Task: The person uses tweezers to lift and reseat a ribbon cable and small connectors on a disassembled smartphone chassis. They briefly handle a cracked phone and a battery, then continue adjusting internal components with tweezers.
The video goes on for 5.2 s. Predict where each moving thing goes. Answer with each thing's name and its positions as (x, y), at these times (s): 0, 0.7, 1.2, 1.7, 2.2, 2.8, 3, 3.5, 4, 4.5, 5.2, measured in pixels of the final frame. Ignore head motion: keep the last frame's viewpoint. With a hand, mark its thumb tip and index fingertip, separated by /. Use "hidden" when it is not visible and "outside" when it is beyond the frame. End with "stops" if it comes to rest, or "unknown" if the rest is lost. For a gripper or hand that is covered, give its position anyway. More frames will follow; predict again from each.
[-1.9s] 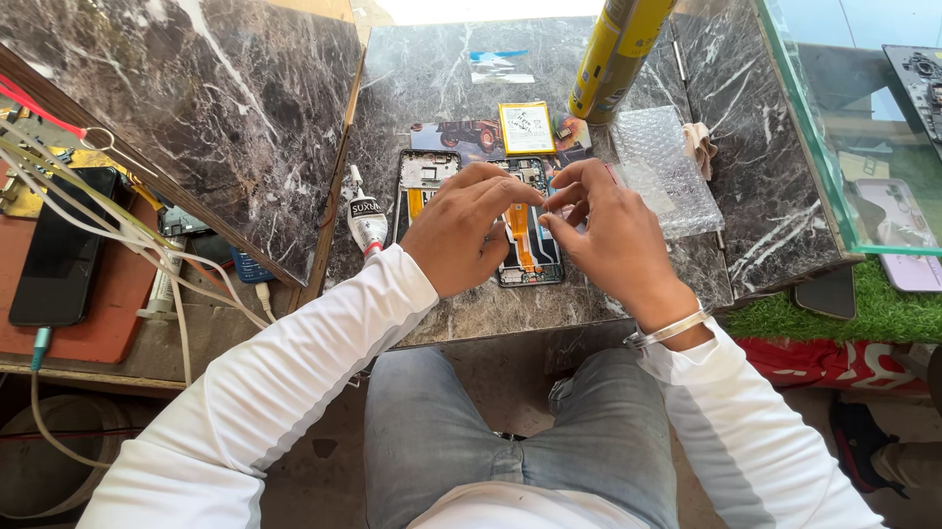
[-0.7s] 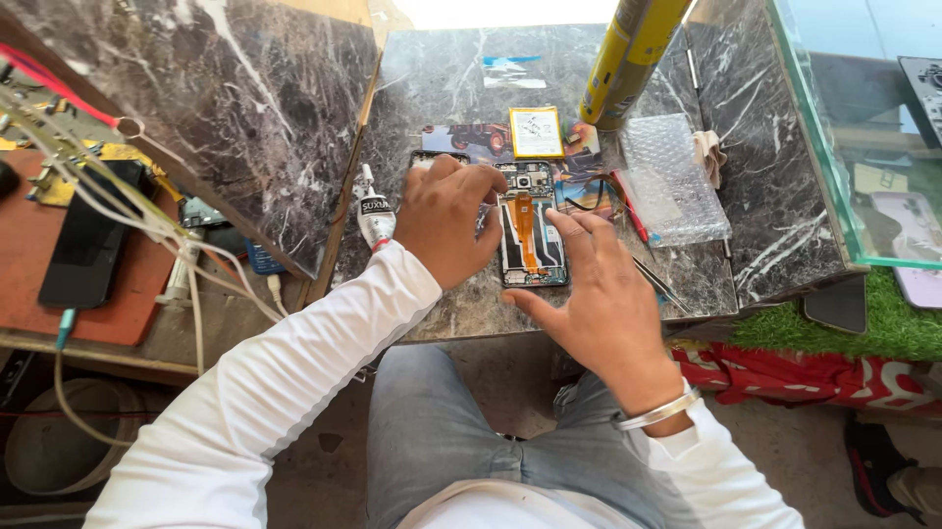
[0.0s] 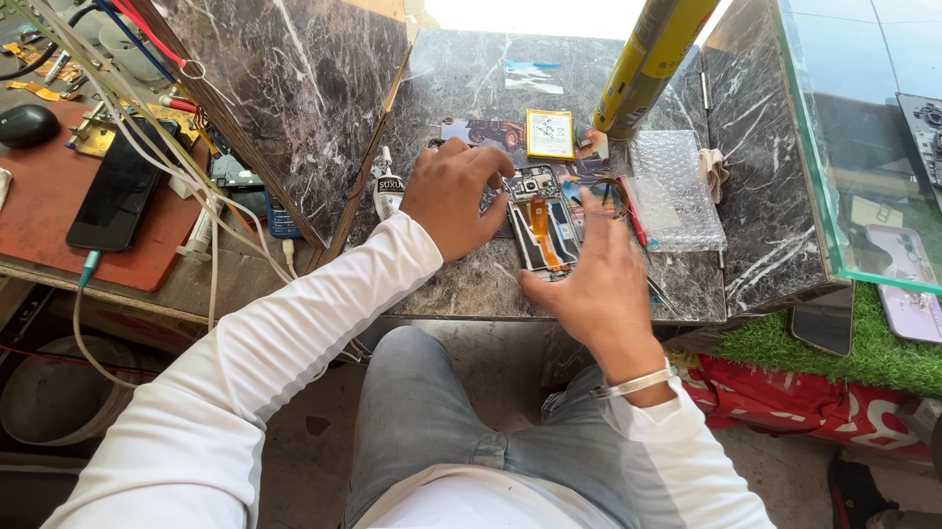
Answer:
open smartphone chassis with circuit board and orange ribbon cable: (542, 223) (524, 186) (531, 169) (533, 146) (498, 144) (501, 154) (506, 149) (512, 157) (505, 154) (498, 154) (495, 156)
left hand: (500, 199)/(504, 176) (476, 138)/(465, 108) (473, 128)/(462, 104) (457, 103)/(466, 104) (457, 104)/(466, 90) (471, 116)/(479, 89) (481, 109)/(490, 84) (485, 118)/(492, 94) (475, 119)/(479, 93) (468, 123)/(472, 95) (465, 121)/(468, 96)
right hand: (527, 278)/(590, 185) (515, 227)/(581, 139) (528, 193)/(594, 164) (534, 184)/(610, 171) (488, 203)/(543, 181) (513, 154)/(512, 129) (530, 137)/(533, 118) (542, 145)/(529, 132) (488, 149)/(501, 131) (476, 144)/(476, 120) (470, 145)/(466, 121)

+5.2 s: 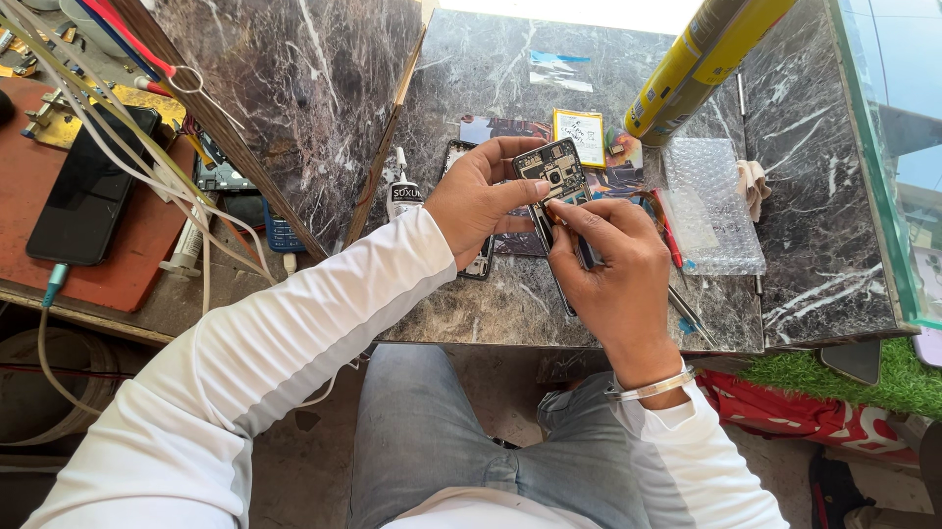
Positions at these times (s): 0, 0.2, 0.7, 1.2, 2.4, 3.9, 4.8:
right hand: (560, 229)/(559, 200) (560, 231)/(560, 198) (576, 238)/(573, 218) (591, 244)/(587, 241) (603, 254)/(598, 251) (594, 292)/(593, 275) (594, 292)/(589, 276)

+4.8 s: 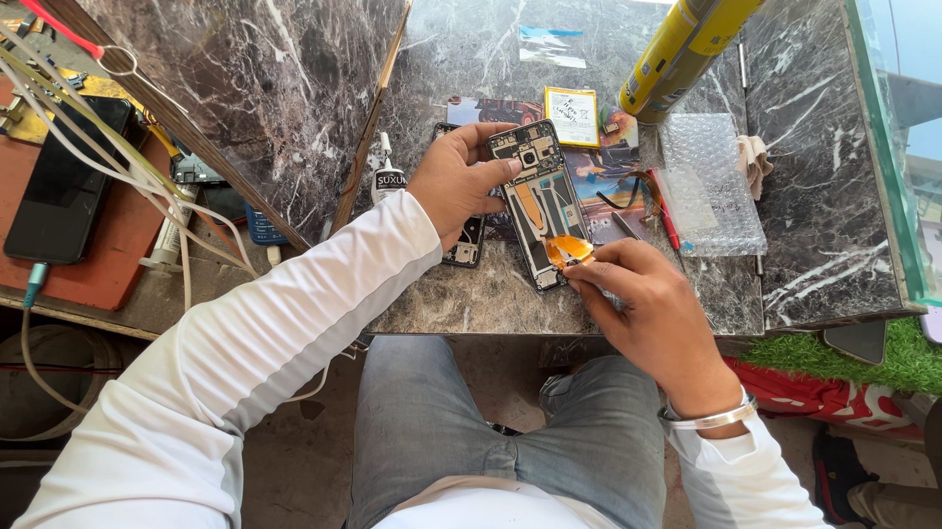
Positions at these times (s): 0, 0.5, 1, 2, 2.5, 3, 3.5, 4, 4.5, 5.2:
open smartphone chassis with circuit board and orange ribbon cable: (540, 204) (543, 201) (544, 195) (548, 194) (585, 178) (573, 155) (573, 147) (579, 143) (571, 144) (567, 150)
left hand: (516, 168)/(516, 134) (518, 163)/(517, 131) (520, 156)/(521, 136) (528, 154)/(528, 132) (558, 242)/(561, 144) (549, 221)/(544, 122) (553, 216)/(560, 149) (559, 222)/(559, 145) (564, 210)/(556, 150) (554, 218)/(551, 153)
right hand: (582, 287)/(577, 270) (577, 284)/(578, 258) (582, 283)/(574, 259) (580, 280)/(587, 256) (600, 279)/(599, 247) (575, 251)/(580, 223) (581, 240)/(575, 221) (584, 251)/(572, 228) (580, 248)/(574, 231) (558, 251)/(575, 224)

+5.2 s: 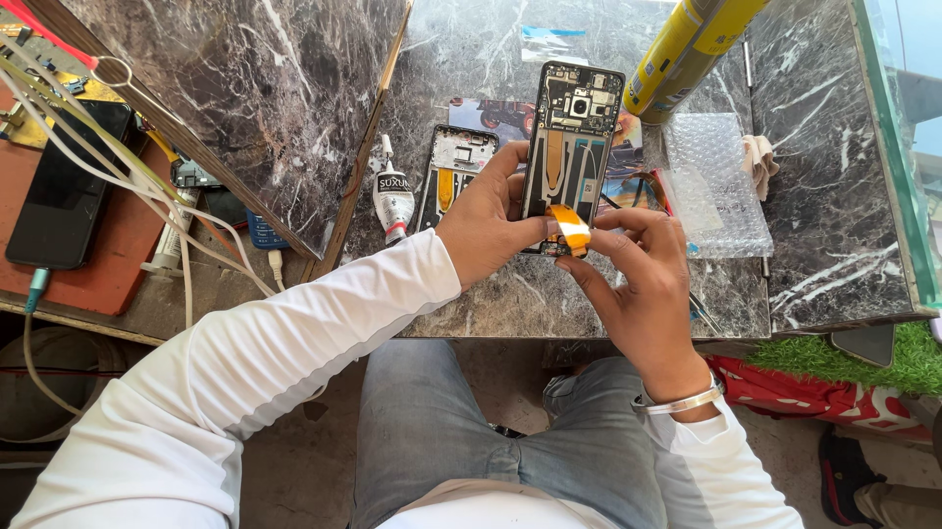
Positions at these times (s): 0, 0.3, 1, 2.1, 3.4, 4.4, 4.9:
open smartphone chassis with circuit board and orange ribbon cable: (571, 159) (572, 160) (567, 185) (568, 191) (562, 206) (614, 196) (610, 199)
left hand: (558, 229)/(554, 162) (554, 229)/(551, 160) (566, 252)/(542, 158) (564, 257)/(541, 145) (554, 268)/(546, 154) (595, 258)/(598, 137) (585, 240)/(595, 134)
right hand: (563, 264)/(580, 236) (572, 253)/(588, 238) (559, 232)/(586, 221) (553, 206)/(562, 165) (547, 219)/(551, 176) (630, 210)/(614, 165) (647, 242)/(652, 207)

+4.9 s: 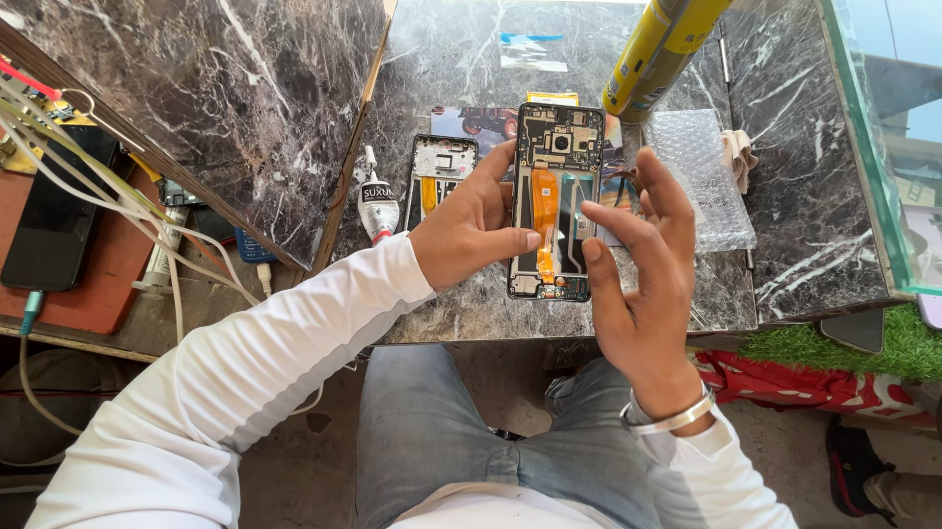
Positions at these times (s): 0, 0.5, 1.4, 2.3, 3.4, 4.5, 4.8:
open smartphone chassis with circuit board and orange ribbon cable: (556, 201) (553, 206) (543, 210) (537, 219) (551, 208) (543, 219) (554, 213)
left hand: (533, 242)/(541, 139) (534, 247)/(540, 146) (529, 251)/(532, 157) (530, 242)/(536, 182) (544, 218)/(545, 191) (539, 207)/(551, 199) (547, 204)/(557, 193)
right hand: (587, 241)/(589, 208) (579, 266)/(582, 240) (549, 267)/(615, 202) (544, 278)/(599, 210) (561, 270)/(610, 199) (558, 278)/(607, 206) (569, 275)/(617, 205)

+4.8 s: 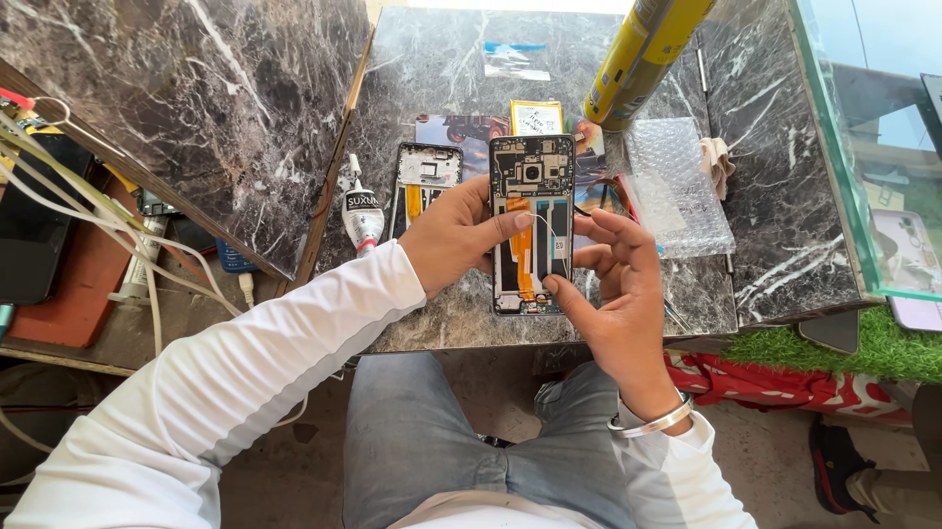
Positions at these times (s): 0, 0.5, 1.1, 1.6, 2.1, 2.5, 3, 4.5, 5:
open smartphone chassis with circuit board and orange ribbon cable: (531, 223) (533, 223) (527, 221) (528, 219) (522, 222) (518, 225) (538, 215) (526, 205) (501, 151)
left hand: (524, 214)/(535, 203) (522, 207)/(536, 203) (515, 200)/(528, 201) (526, 250)/(534, 200) (519, 217)/(530, 207) (512, 206)/(530, 207) (525, 255)/(540, 197) (524, 266)/(510, 156) (520, 217)/(467, 115)
right hand: (548, 285)/(593, 215) (550, 281)/(594, 216) (545, 279)/(586, 214) (543, 277)/(585, 211) (538, 281)/(580, 214) (534, 285)/(576, 217) (547, 273)/(592, 211) (557, 269)/(593, 217) (565, 257)/(596, 216)

